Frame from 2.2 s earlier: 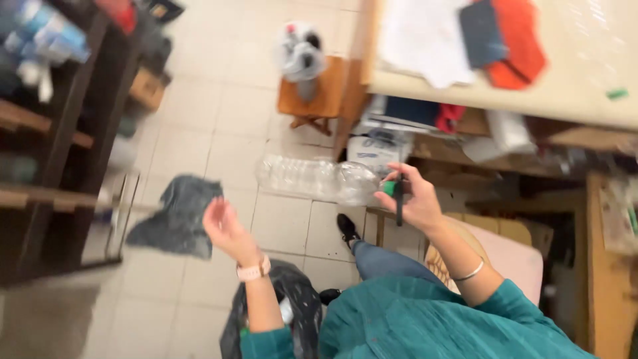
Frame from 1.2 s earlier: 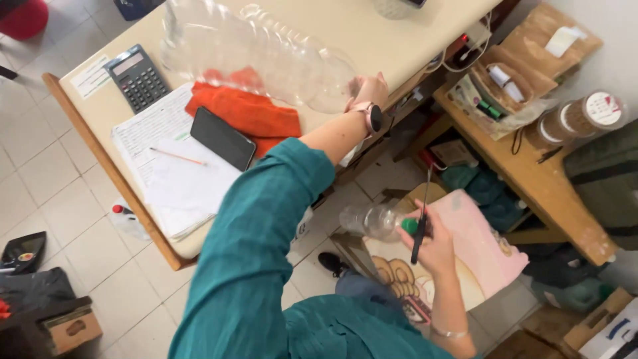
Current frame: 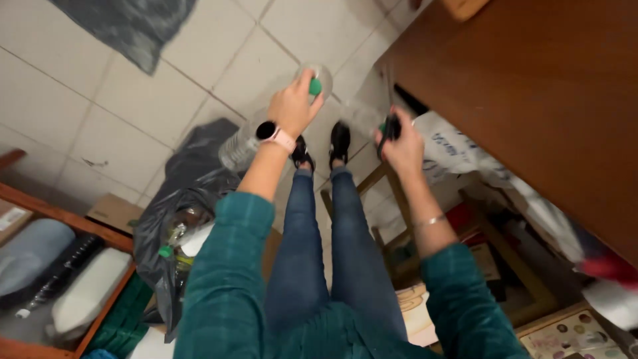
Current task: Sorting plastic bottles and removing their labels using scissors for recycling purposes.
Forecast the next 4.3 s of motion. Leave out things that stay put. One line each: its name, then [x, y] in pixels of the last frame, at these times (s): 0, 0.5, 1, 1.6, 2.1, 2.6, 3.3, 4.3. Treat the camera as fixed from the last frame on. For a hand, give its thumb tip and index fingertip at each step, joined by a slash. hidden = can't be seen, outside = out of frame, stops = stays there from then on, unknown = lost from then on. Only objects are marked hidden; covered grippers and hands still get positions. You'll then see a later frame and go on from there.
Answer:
black and red scissors: [389, 128] [375, 83] [376, 82] [364, 119] [378, 112] [369, 111] [297, 179] [258, 330]
clear bottle with green cap: [361, 120] [361, 80] [364, 80] [367, 84] stops
clear bottle with green cap: [261, 135] [279, 108] [289, 102] hidden hidden hidden [301, 95] [301, 95]
clear bottle with green cap: [313, 82] hidden hidden hidden hidden hidden [335, 86] [335, 86]
left hand: [322, 92]/[314, 77] [340, 79]/[336, 73] [351, 74]/[347, 70] [301, 73]/[306, 72] unknown
right hand: [379, 133]/[393, 107] [368, 83]/[378, 74] [368, 85]/[378, 75] [354, 129]/[364, 114] [368, 119]/[378, 101] [358, 122]/[367, 102] [295, 190]/[286, 166] [274, 324]/[244, 334]

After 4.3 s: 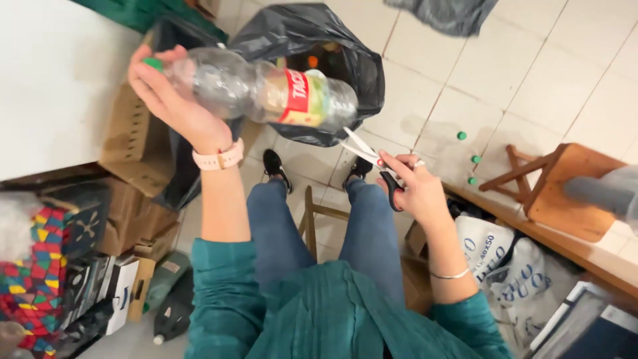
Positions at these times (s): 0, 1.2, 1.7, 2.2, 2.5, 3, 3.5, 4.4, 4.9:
black and red scissors: [379, 166] [385, 308] [372, 293] [387, 262] [338, 259] [241, 109] [277, 65] [297, 157] [418, 193]
green-capped Tacconi bottle: [254, 90] [269, 269] [287, 271] [305, 259] [303, 247] [206, 155] [166, 140] [222, 144] [365, 162]
red and green Tacconi label: [297, 98] [309, 291] [326, 307] [330, 293] [313, 304] [203, 159] [229, 107] [182, 89] hidden
left hand: [141, 74]/[149, 51] [110, 299]/[135, 260] [154, 277]/[182, 240] [170, 244]/[201, 208] [184, 205]/[217, 183] [78, 142]/[99, 132] [94, 185]/[100, 184] [280, 166]/[262, 152] [398, 182]/[410, 157]
right hand: [382, 179]/[384, 154] [380, 326]/[381, 302] [383, 308]/[369, 287] [367, 304]/[381, 251] [343, 301]/[320, 241] [240, 133]/[234, 120] [262, 88]/[271, 67] [309, 175]/[293, 148] [399, 182]/[414, 178]

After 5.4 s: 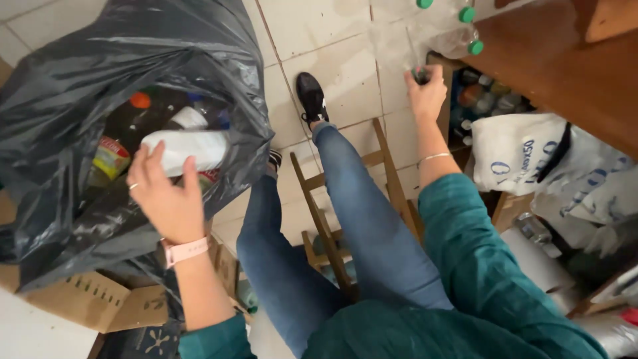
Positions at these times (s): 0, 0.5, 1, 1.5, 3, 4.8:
black and red scissors: [419, 66] [413, 53] [424, 72] [384, 109] [326, 221] [312, 140]
white plastic bottle: [185, 152] [181, 153] [101, 141] [163, 102] stops
orange-capped bottle with white label: [186, 120] [186, 120] [186, 120] [188, 115] [202, 290] hidden
left hand: [192, 158]/[163, 145] [181, 154]/[132, 139] [105, 142]/[45, 156] [182, 134]/[166, 113] outside unknown
right hand: [406, 73]/[421, 72] [403, 61]/[414, 54] [417, 77]/[425, 79] [370, 103]/[375, 104] [324, 231]/[292, 207] [300, 140]/[298, 124]

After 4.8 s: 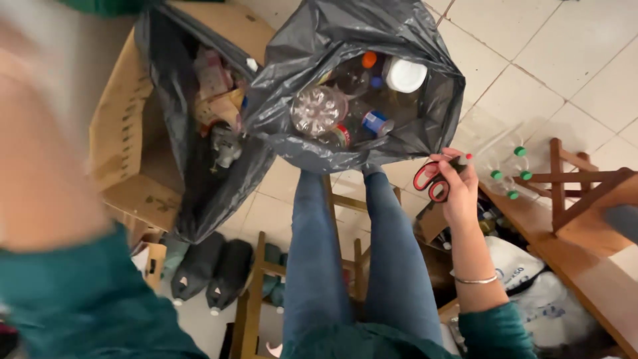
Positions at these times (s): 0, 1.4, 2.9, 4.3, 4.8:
black and red scissors: [451, 168] [449, 358] outside outside outside
clear bottle with red cap: [319, 110] outside outside outside outside
right hand: [445, 162]/[446, 151] outside/[425, 336] outside outside outside

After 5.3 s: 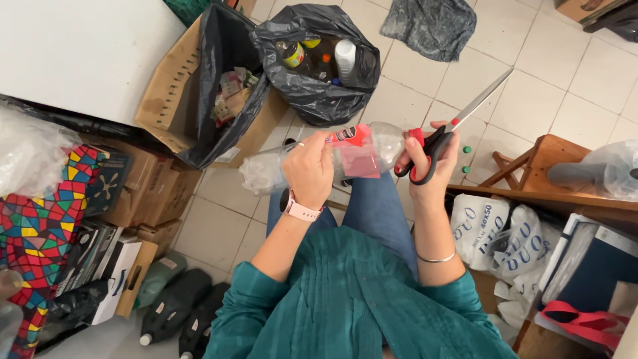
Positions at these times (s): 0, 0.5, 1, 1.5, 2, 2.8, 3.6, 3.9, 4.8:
black and red scissors: [449, 130] [439, 142] [460, 154] [477, 143] [451, 175] [452, 197] [450, 174] [401, 141] [395, 192]
clear bottle with red cap: [329, 160] [318, 162] [349, 150] [405, 144] [416, 180] [437, 201] [437, 175] [434, 170] [434, 170]
red-pink bottle label: [354, 150] [326, 130] [255, 107] [215, 83] hidden hidden hidden [242, 73] [242, 73]
tall clear bottle with green cap: hidden hidden hidden hidden [319, 43] hidden [316, 59] [344, 34] [327, 67]
yellow bottle label: hidden hidden hidden hidden [319, 43] hidden [309, 65] [340, 75] [336, 116]
left hand: [330, 140]/[333, 137] [299, 126]/[305, 122] [199, 104]/[209, 107] [195, 100]/[196, 85] [273, 50]/[267, 50] [281, 94]/[294, 61] [311, 80]/[305, 46] [340, 57]/[334, 46] [311, 111]/[331, 60]
right hand: [410, 139]/[432, 126] [391, 159]/[420, 139] [419, 160]/[449, 145] [444, 144]/[465, 142] [432, 171]/[449, 173] [441, 194]/[447, 198] [437, 175]/[447, 174] [385, 144]/[399, 129] [376, 219]/[392, 190]

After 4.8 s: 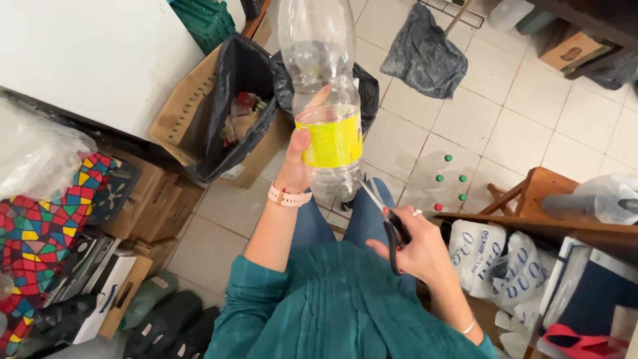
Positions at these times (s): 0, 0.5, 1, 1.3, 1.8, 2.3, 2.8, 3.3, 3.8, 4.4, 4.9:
black and red scissors: [387, 215] [390, 210] [447, 185] [498, 136] [519, 150] [504, 165] [481, 179] [435, 202] [422, 218] [420, 210] [416, 197]
tall clear bottle with green cap: [324, 95] [355, 119] [370, 129] [392, 182] [411, 142] [404, 141] [418, 171] [409, 184] [417, 205] [411, 196] [405, 186]
yellow bottle label: [331, 140] [356, 168] [359, 178] [356, 208] [348, 136] [268, 124] [230, 117] hidden hidden hidden hidden
black garbage bag of bottles: [329, 92] [329, 92] [329, 92] [329, 92] [329, 92] [329, 92] [329, 92] [329, 92] [329, 92] [329, 92] [307, 92]
left hand: [307, 132]/[328, 88] [331, 160]/[367, 117] [340, 160]/[381, 143] [365, 210]/[380, 183] [342, 136]/[340, 134] [247, 106]/[252, 108] [224, 121]/[223, 117] [281, 77]/[284, 70] [309, 108]/[309, 97] [297, 84]/[294, 86] [282, 72]/[275, 60]
right hand: [368, 241]/[384, 213] [363, 243]/[388, 209] [400, 213]/[422, 187] [466, 154]/[470, 144] [490, 144]/[496, 142] [483, 151]/[481, 157] [454, 167]/[463, 176] [419, 200]/[426, 202] [414, 221]/[425, 220] [411, 211]/[419, 211] [410, 201]/[416, 199]

